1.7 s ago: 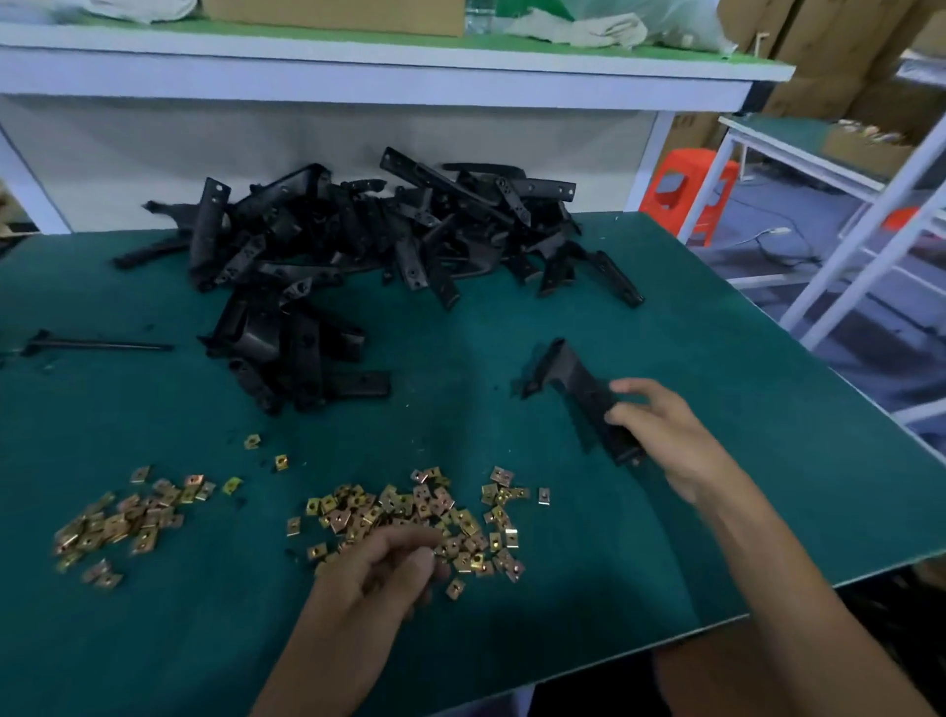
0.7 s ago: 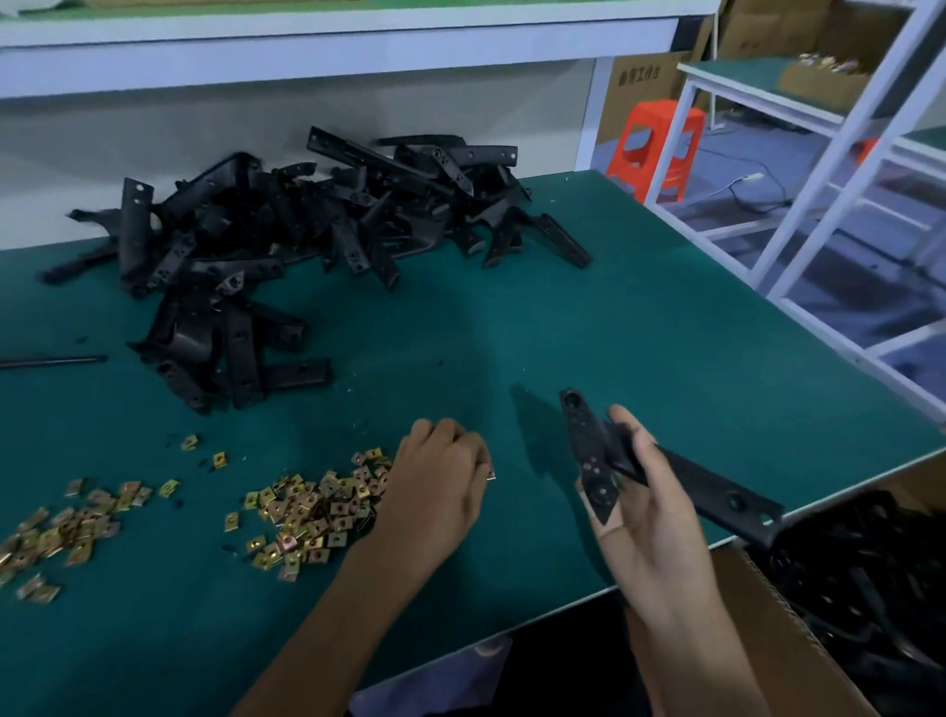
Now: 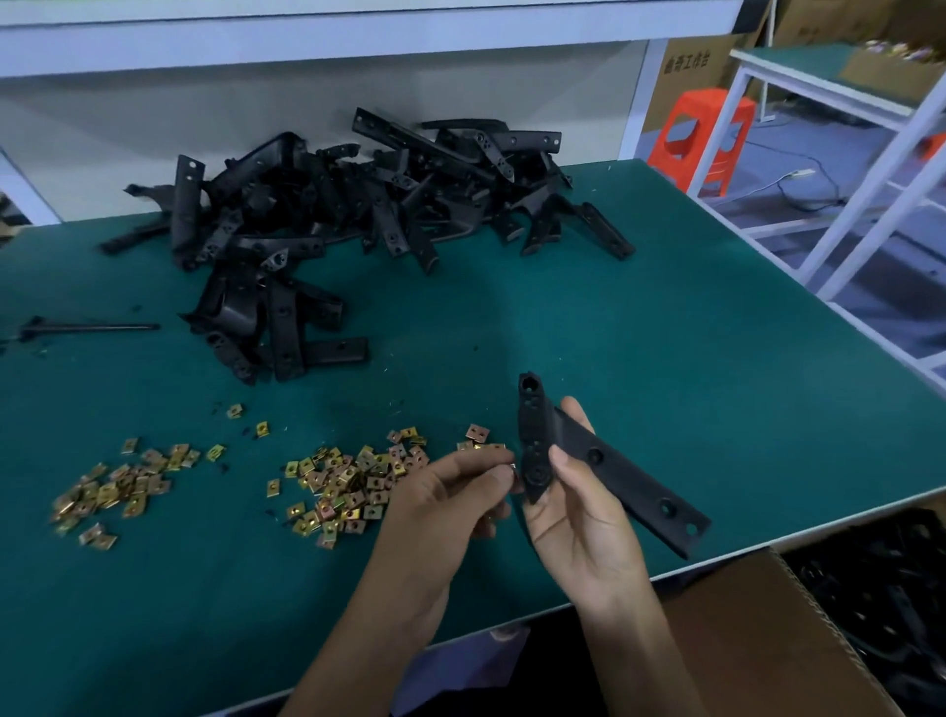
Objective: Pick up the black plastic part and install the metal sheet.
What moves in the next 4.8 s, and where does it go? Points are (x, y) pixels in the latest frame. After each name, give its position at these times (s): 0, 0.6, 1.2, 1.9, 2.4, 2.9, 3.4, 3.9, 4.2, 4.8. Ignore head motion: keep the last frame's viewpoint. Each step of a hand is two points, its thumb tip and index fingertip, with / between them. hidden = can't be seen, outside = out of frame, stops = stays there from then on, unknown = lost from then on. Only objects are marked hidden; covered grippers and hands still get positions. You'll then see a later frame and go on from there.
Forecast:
black plastic angled bracket: (599, 461) (576, 473) (606, 468) (595, 471) (594, 471) (595, 471) (586, 473) (582, 477) (569, 479) hidden
small brass metal clip: (514, 469) (529, 461) (543, 454) (529, 463) (528, 464) (527, 463) (515, 477) (503, 483) (482, 487) hidden
small brass metal clip: hidden hidden hidden (463, 443) (426, 438) (419, 433) (491, 439) hidden hidden hidden
left hand: (502, 477)/(516, 464) (500, 482)/(501, 456) (481, 433)/(479, 421) (448, 447)/(465, 436) (429, 438)/(433, 425) (431, 432)/(432, 425) (485, 436)/(497, 425) (485, 435)/(483, 421) (484, 437)/(480, 417) (524, 476)/(525, 464)
right hand: (540, 453)/(549, 401) (514, 482)/(523, 415) (550, 460)/(563, 409) (539, 467)/(546, 413) (539, 470)/(547, 412) (539, 469)/(548, 414) (529, 471)/(534, 413) (514, 477)/(524, 418) (497, 483)/(513, 426) outside

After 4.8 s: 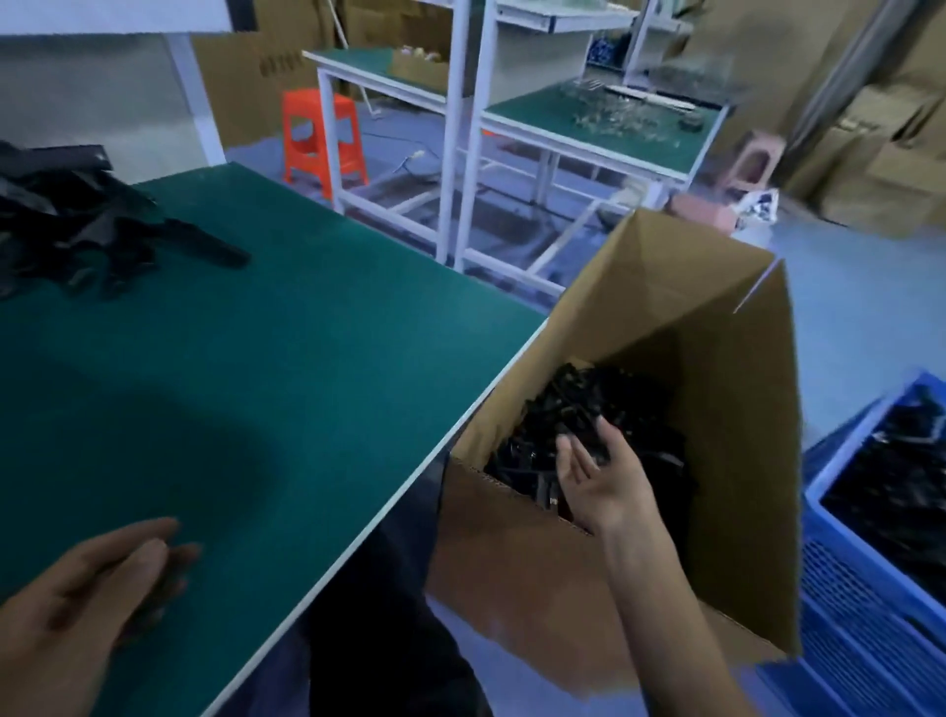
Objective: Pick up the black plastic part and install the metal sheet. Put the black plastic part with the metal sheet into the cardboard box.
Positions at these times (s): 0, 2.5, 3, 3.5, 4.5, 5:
black plastic angled bracket: hidden hidden hidden (294, 499) (206, 511) (152, 532)

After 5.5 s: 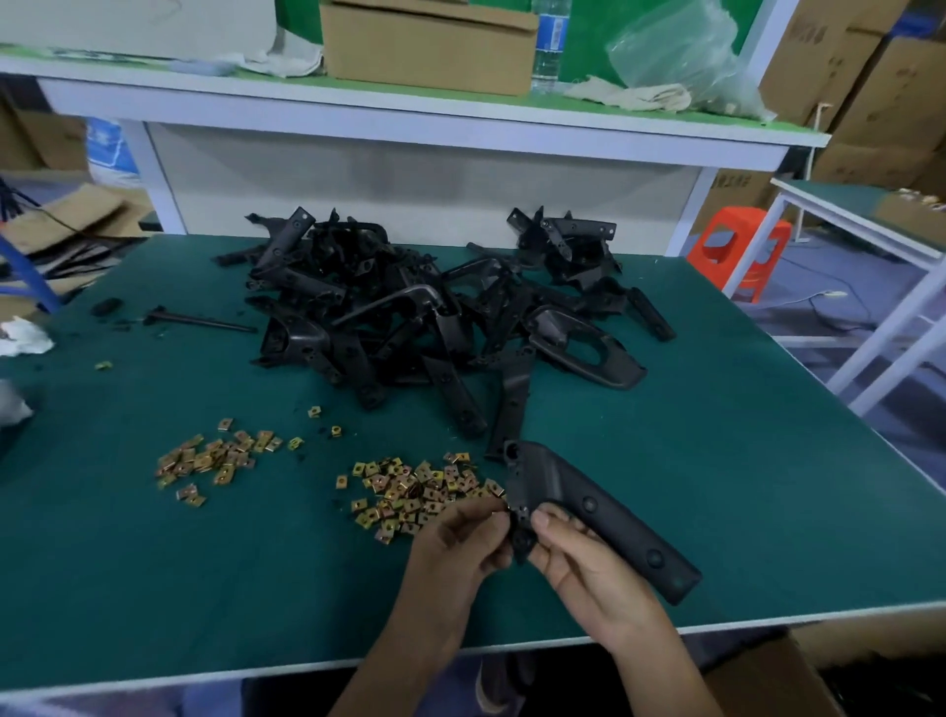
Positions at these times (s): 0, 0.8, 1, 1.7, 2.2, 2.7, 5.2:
small brass metal clip: (511, 513) (517, 521) (529, 507) (530, 504) (534, 513) (521, 519) hidden
left hand: (506, 522)/(509, 514) (501, 505)/(513, 520) (443, 459)/(445, 440) (496, 491)/(507, 479) (504, 478)/(504, 459) (517, 478)/(515, 473) unknown
right hand: (521, 516)/(524, 521) (525, 526)/(518, 519) (537, 514)/(519, 505) (531, 490)/(499, 480) (537, 492)/(503, 479) (528, 499)/(498, 485) unknown

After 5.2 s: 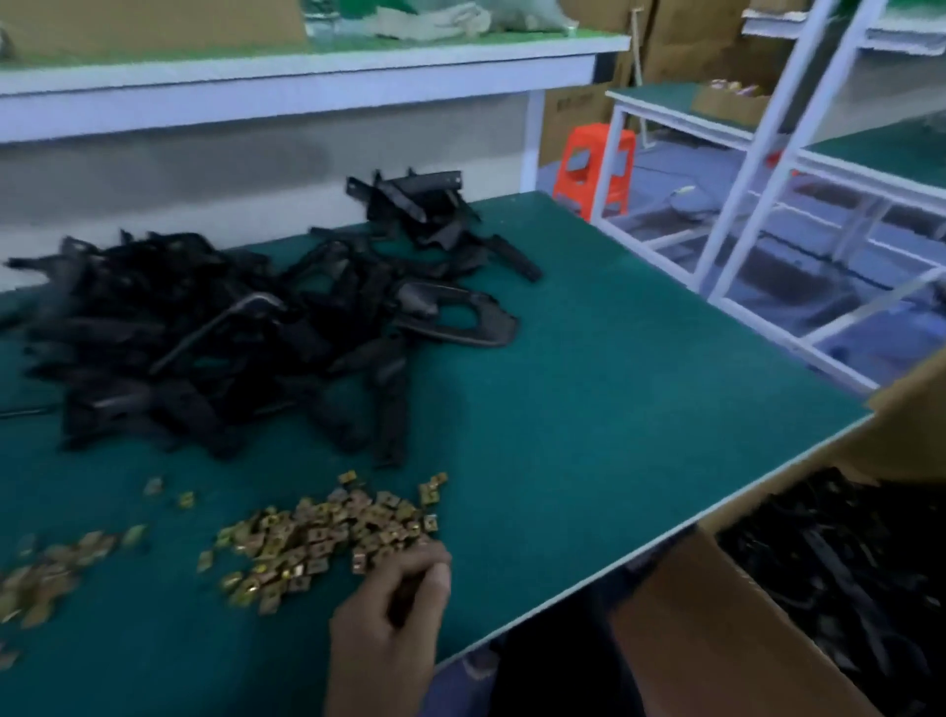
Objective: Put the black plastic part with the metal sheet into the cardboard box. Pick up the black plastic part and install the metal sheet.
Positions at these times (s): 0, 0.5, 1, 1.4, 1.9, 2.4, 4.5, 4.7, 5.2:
black plastic angled bracket: (389, 396) (389, 396) (417, 368) (448, 337) (422, 290) (383, 165) (433, 272) (469, 324) (491, 467)
small brass metal clip: hidden hidden hidden hidden hidden (237, 222) (371, 329) (402, 378) (438, 506)

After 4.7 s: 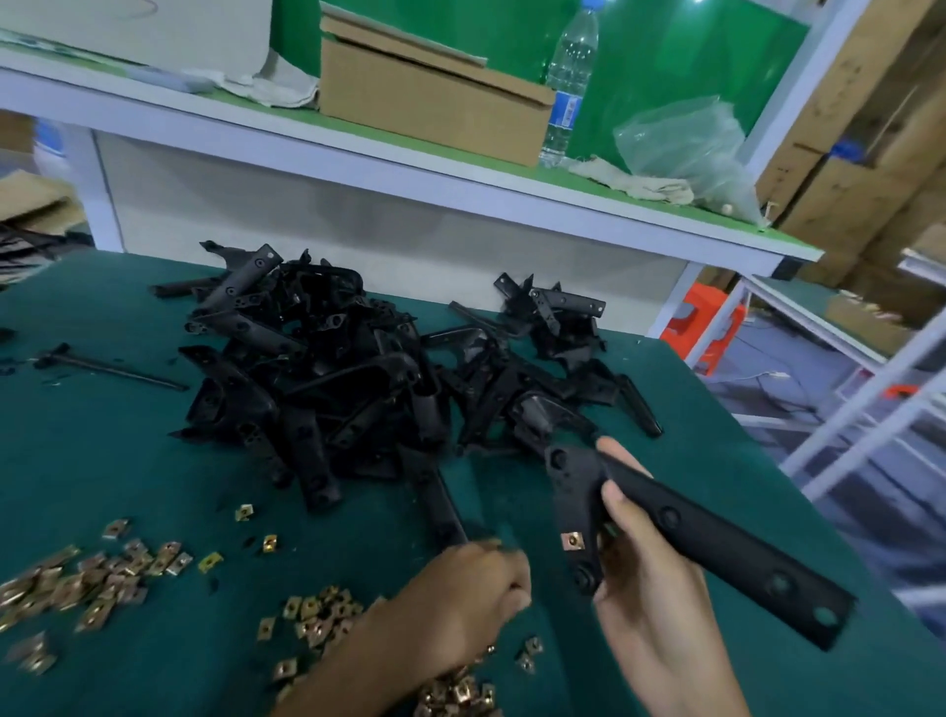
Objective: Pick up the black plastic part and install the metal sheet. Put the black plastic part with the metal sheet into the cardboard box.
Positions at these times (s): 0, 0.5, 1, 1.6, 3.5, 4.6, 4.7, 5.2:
black plastic angled bracket: (673, 520) (629, 688) (612, 710) outside hidden hidden hidden hidden
black plastic angled bracket: (435, 498) (435, 498) (435, 498) (435, 498) (435, 498) (648, 544) (678, 572) (663, 597)
small brass metal clip: (572, 541) (549, 705) outside outside hidden hidden hidden hidden
left hand: (528, 581)/(523, 588) (428, 612)/(443, 641) (483, 666)/(485, 665) (483, 664)/(503, 635) (519, 706)/(548, 699) (308, 714)/(337, 693) (375, 667)/(395, 641) (536, 650)/(544, 647)
right hand: (606, 494)/(600, 443) (564, 647)/(537, 600) (550, 687)/(528, 615) (545, 701)/(523, 615) outside (652, 544)/(679, 570) (673, 562)/(721, 603) (622, 597)/(637, 583)

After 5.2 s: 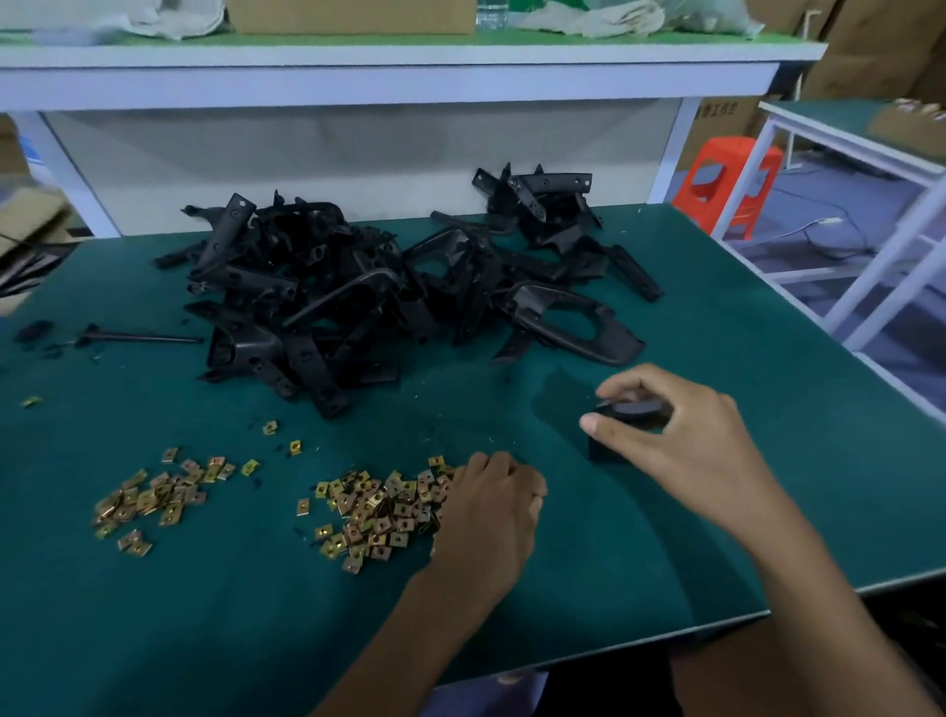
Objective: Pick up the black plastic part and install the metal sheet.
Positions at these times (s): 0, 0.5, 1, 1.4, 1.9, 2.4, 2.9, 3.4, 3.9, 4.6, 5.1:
black plastic angled bracket: (628, 418) (681, 453) (587, 479) (587, 483) (587, 481) (588, 480) (582, 478) (676, 494) (658, 498) (607, 507) (599, 508)
small brass metal clip: hidden hidden (495, 492) (503, 492) (503, 490) (492, 483) (490, 500) (602, 480) (594, 492) (540, 521) (526, 522)
left hand: (532, 486)/(541, 485) (466, 479)/(486, 469) (489, 493)/(498, 472) (497, 497)/(510, 488) (495, 491)/(512, 481) (490, 490)/(500, 485) (494, 505)/(500, 486) (486, 454)/(499, 440) (526, 473)/(531, 466) (510, 469)/(520, 454) (513, 470)/(503, 454)
right hand: (586, 422)/(600, 409) (621, 454)/(629, 462) (529, 475)/(505, 457) (530, 476)/(505, 467) (528, 476)/(495, 471) (527, 473)/(491, 466) (508, 475)/(487, 462) (618, 475)/(598, 462) (606, 477)/(581, 471) (546, 507)/(516, 481) (533, 506)/(505, 490)

